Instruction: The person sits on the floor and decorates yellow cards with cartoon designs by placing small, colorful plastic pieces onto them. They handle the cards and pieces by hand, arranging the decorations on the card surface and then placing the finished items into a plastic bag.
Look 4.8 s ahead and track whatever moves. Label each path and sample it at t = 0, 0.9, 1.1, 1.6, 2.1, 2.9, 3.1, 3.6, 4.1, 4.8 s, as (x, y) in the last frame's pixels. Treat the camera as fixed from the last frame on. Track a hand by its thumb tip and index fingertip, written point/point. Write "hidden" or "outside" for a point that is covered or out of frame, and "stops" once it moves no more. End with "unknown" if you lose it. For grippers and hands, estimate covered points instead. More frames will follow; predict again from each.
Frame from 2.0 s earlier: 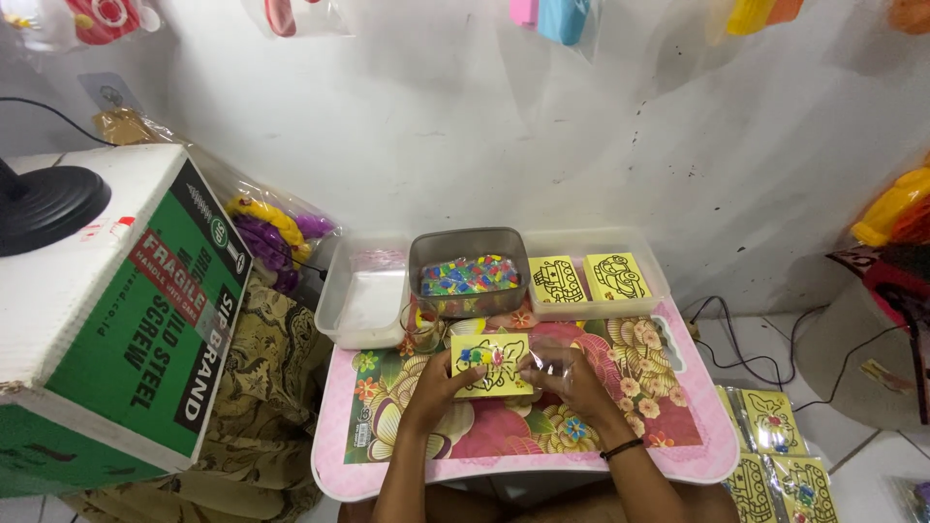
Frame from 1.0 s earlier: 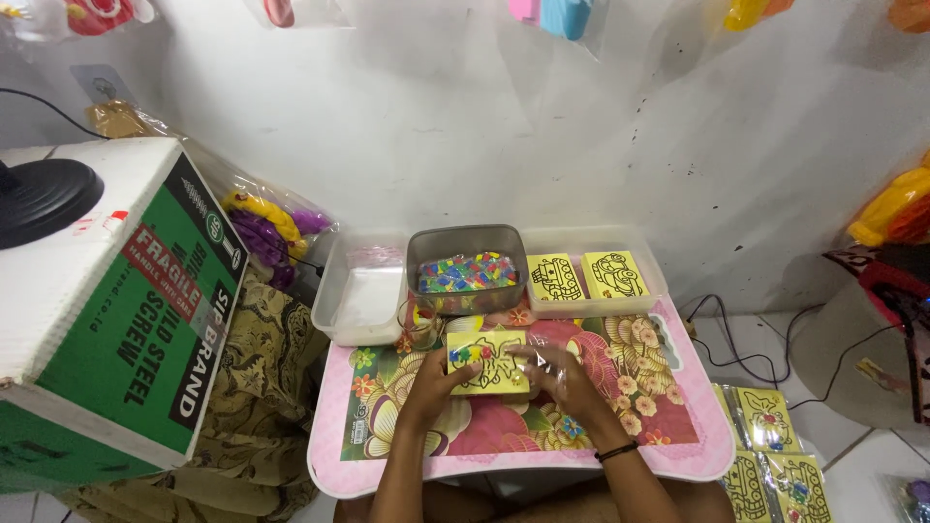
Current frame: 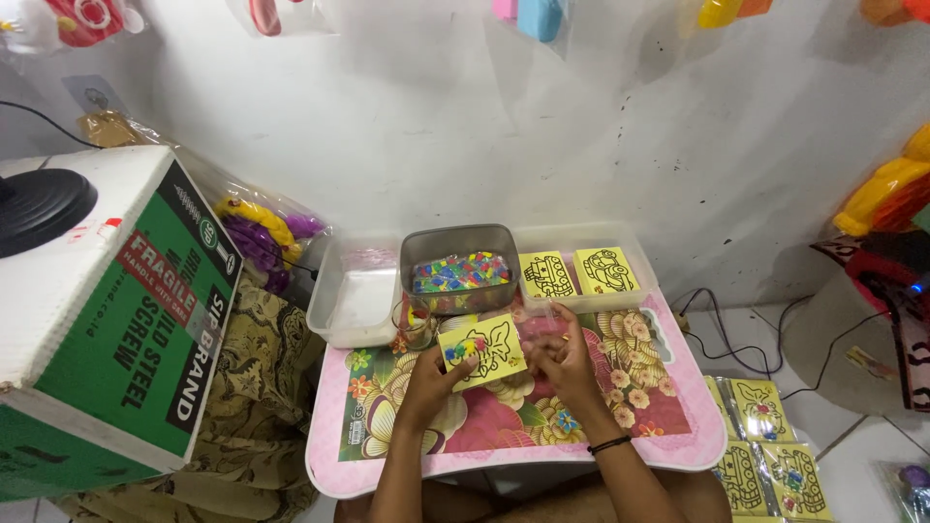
yellow fish card with colorful pieces in a clear sleeve: (482, 352) (486, 373) (483, 350) (502, 346) (511, 377) (506, 372) (507, 372) (506, 372) (504, 378) (505, 386)
left hand: (475, 361)/(476, 353) (475, 374)/(479, 361) (473, 358)/(477, 348) (478, 361)/(482, 370) (485, 367)/(483, 369) (482, 361)/(480, 369) (483, 362)/(481, 370) (482, 363)/(478, 370) (475, 358)/(456, 313) (471, 350)/(471, 353)
right hand: (526, 348)/(549, 306) (546, 338)/(560, 309) (565, 327)/(567, 304) (543, 341)/(577, 296) (537, 344)/(557, 304) (525, 361)/(538, 308) (524, 359)/(537, 307) (523, 355)/(534, 308) (528, 355)/(522, 325) (527, 353)/(526, 351)

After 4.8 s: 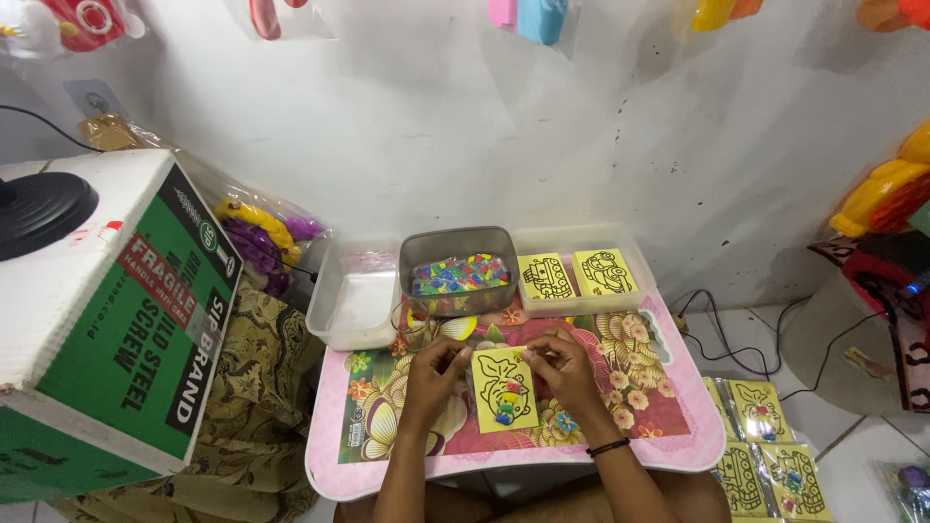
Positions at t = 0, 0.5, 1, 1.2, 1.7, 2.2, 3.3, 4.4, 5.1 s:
yellow fish card with colorful pieces in a clear sleeve: (504, 388) (507, 383) (513, 374) (514, 374) (501, 377) (501, 377) (503, 368) (512, 369) (609, 395)
left hand: (469, 352)/(470, 355) (467, 349)/(474, 346) (478, 367)/(474, 342) (499, 382)/(498, 362) (493, 370)/(492, 338) (497, 371)/(493, 337) (482, 337)/(476, 329) (477, 338)/(480, 333) (480, 343)/(485, 340)
right hand: (526, 354)/(525, 353) (527, 350)/(525, 353) (537, 343)/(537, 344) (529, 343)/(535, 342) (507, 361)/(506, 331) (503, 363)/(503, 333) (504, 364)/(527, 311) (529, 350)/(541, 315) (626, 377)/(628, 344)

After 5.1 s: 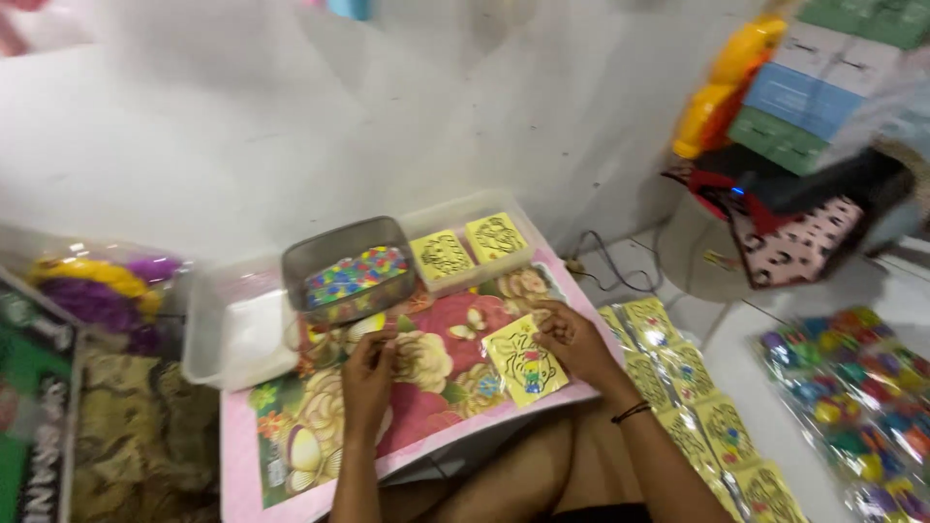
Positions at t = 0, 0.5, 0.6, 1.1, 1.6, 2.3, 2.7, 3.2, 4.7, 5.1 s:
yellow fish card with colorful pieces in a clear sleeve: (525, 359) (685, 290) (699, 284) (689, 285) (666, 312) (640, 300) (640, 291) (634, 296) (639, 318) (639, 318)
left hand: (392, 343)/(397, 339) (386, 331)/(387, 326) (383, 333)/(385, 326) (361, 340)/(362, 337) (362, 338)/(362, 332) (377, 357)/(376, 350) (375, 354)/(373, 348) (381, 350)/(378, 344) (398, 344)/(398, 339) (427, 322)/(428, 318)
right hand: (535, 339)/(531, 308) (677, 279)/(676, 259) (687, 275)/(684, 256) (679, 281)/(683, 276) (657, 307)/(661, 301) (632, 313)/(633, 295) (607, 331)/(608, 299) (607, 326)/(608, 299) (658, 316)/(647, 288) (634, 275)/(634, 254)

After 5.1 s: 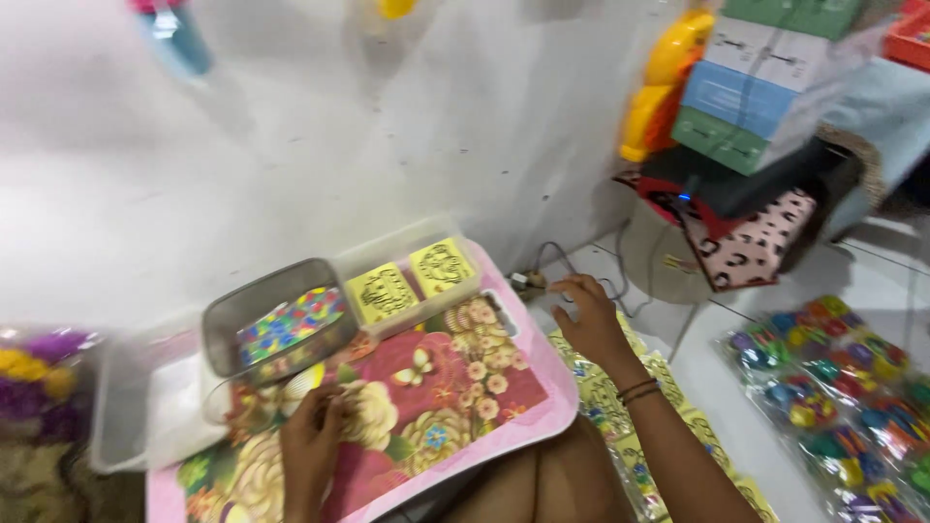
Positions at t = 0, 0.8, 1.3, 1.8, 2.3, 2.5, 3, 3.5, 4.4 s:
empty clear plastic bag: hidden hidden hidden hidden hidden hidden (163, 407) (165, 371) (359, 387)
left hand: (339, 399)/(342, 392) (325, 408)/(320, 395) (183, 401)/(188, 391) (173, 424)/(189, 414) (196, 417)/(189, 426) (194, 418)/(187, 426) (179, 424)/(174, 428) (137, 376)/(132, 357) (334, 441)/(333, 440)
right hand: (554, 312)/(551, 290) (390, 367)/(393, 352) (389, 366)/(393, 356) (378, 370)/(380, 358) (381, 371)/(384, 361) (381, 370)/(384, 361) (380, 369)/(386, 363) (379, 369)/(387, 365) (389, 365)/(387, 362)

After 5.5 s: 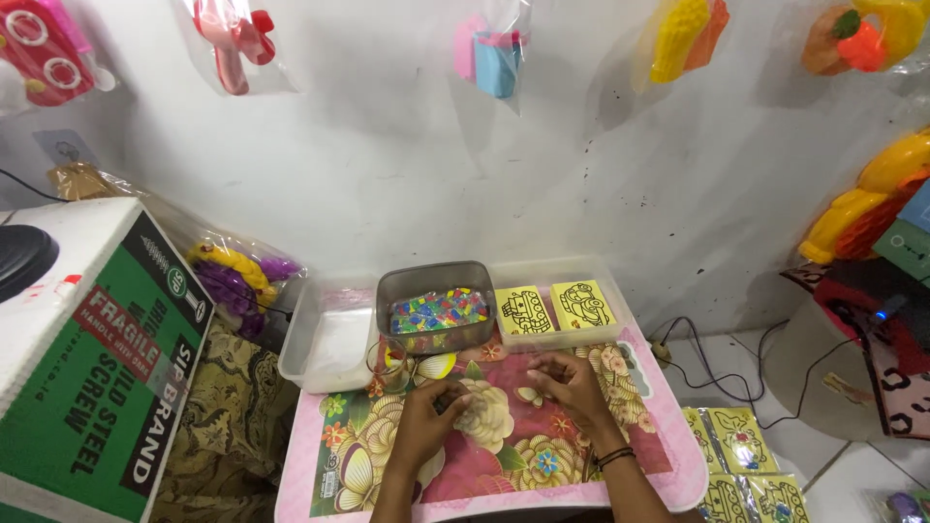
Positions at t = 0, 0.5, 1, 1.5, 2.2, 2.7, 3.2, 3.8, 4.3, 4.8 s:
left hand: (469, 399)/(466, 396) (466, 397)/(464, 398) (462, 395)/(461, 400) (466, 397)/(462, 408) (471, 405)/(460, 376) (467, 402)/(457, 372) (466, 401)/(458, 374) stops
right hand: (532, 377)/(531, 371) (530, 377)/(533, 383) (547, 367)/(542, 376) (546, 378)/(533, 384) (541, 374)/(541, 393) (548, 366)/(531, 383) (549, 366)/(531, 384) (552, 361)/(532, 378) (554, 364)/(529, 378) (557, 378)/(526, 379)

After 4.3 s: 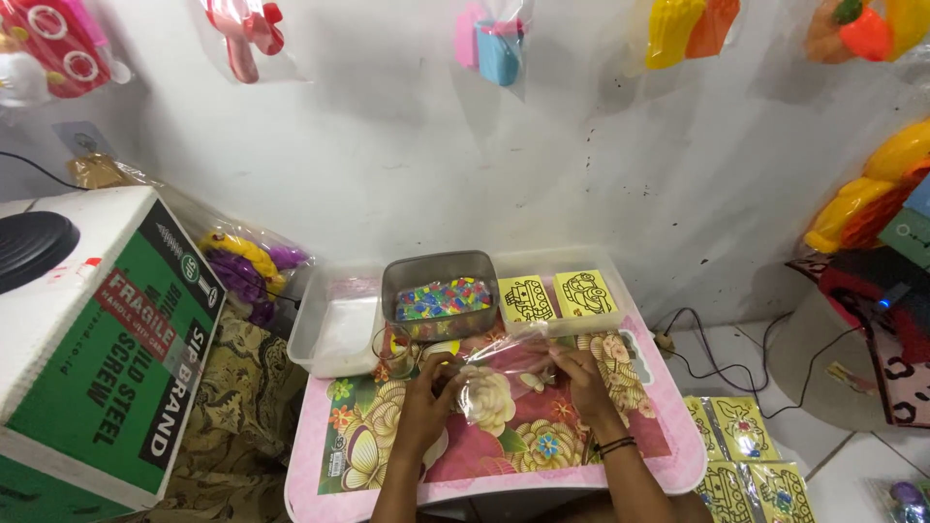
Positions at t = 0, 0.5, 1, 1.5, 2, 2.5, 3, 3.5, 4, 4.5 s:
right hand: (554, 348)/(530, 362) (557, 362)/(527, 363) (557, 356)/(528, 366) (557, 358)/(535, 366) (555, 359)/(529, 365) (559, 347)/(529, 352) (564, 341)/(533, 354) (568, 334)/(543, 336) (568, 337)/(552, 330) (562, 287)/(561, 287)

